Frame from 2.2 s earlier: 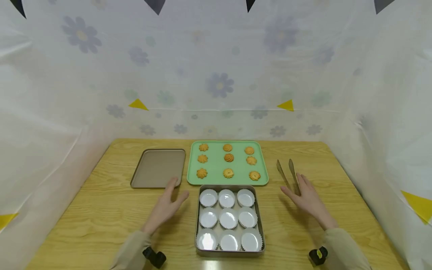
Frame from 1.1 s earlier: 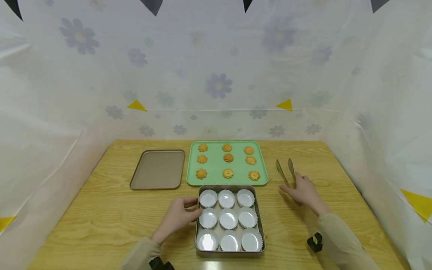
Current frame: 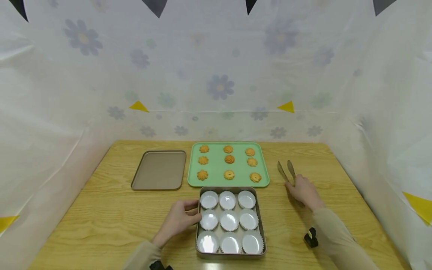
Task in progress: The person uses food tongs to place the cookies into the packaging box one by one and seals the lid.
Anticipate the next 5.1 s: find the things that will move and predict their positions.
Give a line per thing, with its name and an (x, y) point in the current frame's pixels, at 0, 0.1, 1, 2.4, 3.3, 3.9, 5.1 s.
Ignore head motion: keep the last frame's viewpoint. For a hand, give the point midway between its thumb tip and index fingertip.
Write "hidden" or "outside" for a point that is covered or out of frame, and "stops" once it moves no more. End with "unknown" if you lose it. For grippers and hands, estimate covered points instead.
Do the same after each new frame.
metal food tongs: (290, 178) (288, 175) (275, 180) (267, 180) (267, 177) (244, 181) (223, 198)
golden ring-shaped cookie: (255, 177) (255, 177) (255, 177) (256, 176) (255, 172) (232, 176) (210, 198)
right hand: (293, 185) (293, 184) (282, 184) (274, 188) (274, 185) (253, 189) (235, 205)

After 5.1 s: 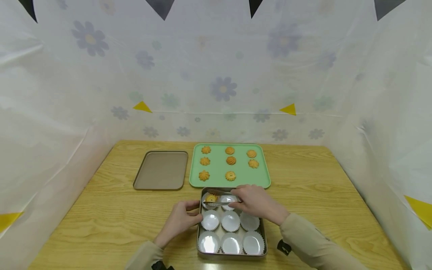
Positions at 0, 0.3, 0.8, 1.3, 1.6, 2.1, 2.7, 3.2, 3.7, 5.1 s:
metal food tongs: (224, 198) (223, 199) (223, 200) (224, 199) (229, 197) (250, 180) (266, 170) stops
right hand: (236, 205) (234, 205) (234, 206) (237, 207) (238, 204) (255, 188) (273, 181) (270, 179) stops

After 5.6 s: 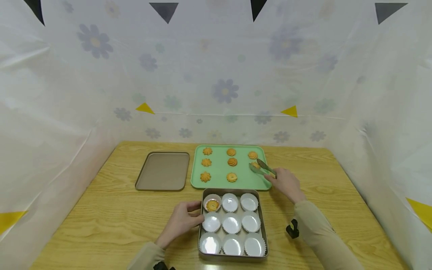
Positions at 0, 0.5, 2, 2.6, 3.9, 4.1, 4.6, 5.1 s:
metal food tongs: (265, 170) (265, 171) (260, 174) (251, 190) (246, 203) stops
golden flower-shaped cookie: (256, 165) (256, 165) (246, 167) (235, 184) (231, 200) (230, 201) (229, 205) (230, 207)
right hand: (272, 180) (271, 180) (268, 185) (260, 200) (258, 211) stops

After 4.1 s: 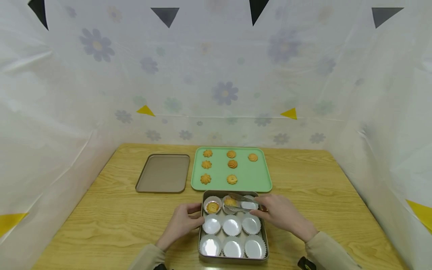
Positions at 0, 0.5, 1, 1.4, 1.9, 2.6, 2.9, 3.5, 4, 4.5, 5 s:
metal food tongs: (245, 204) (244, 204) (245, 202) (249, 199) (253, 189) (264, 170) (265, 167) (264, 165) (264, 164) (262, 161) (261, 161)
right hand: (257, 213) (256, 213) (258, 212) (255, 205) (261, 194) (268, 177) (271, 177) (272, 174) (270, 172) (268, 170) (267, 169)

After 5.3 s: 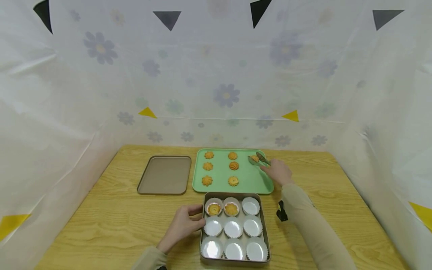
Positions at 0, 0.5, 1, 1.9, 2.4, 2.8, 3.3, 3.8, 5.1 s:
metal food tongs: (261, 162) (262, 163) (263, 165) (263, 168) (263, 169) (266, 172) (268, 178) (270, 192) (261, 206)
round golden cookie: (254, 158) (256, 159) (255, 161) (254, 163) (255, 164) (255, 167) (255, 173) (256, 186) (249, 201)
right hand: (267, 170) (269, 171) (268, 174) (269, 177) (271, 180) (272, 181) (275, 185) (278, 200) (270, 213)

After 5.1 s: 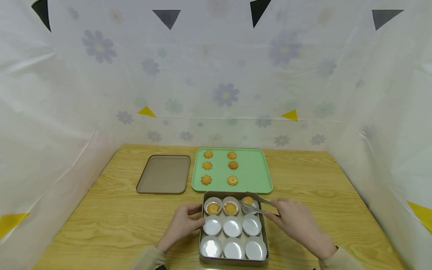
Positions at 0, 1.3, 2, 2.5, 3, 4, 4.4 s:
round golden cookie: (248, 200) (248, 202) (247, 202) (244, 201) (244, 201) (247, 209) (247, 209)

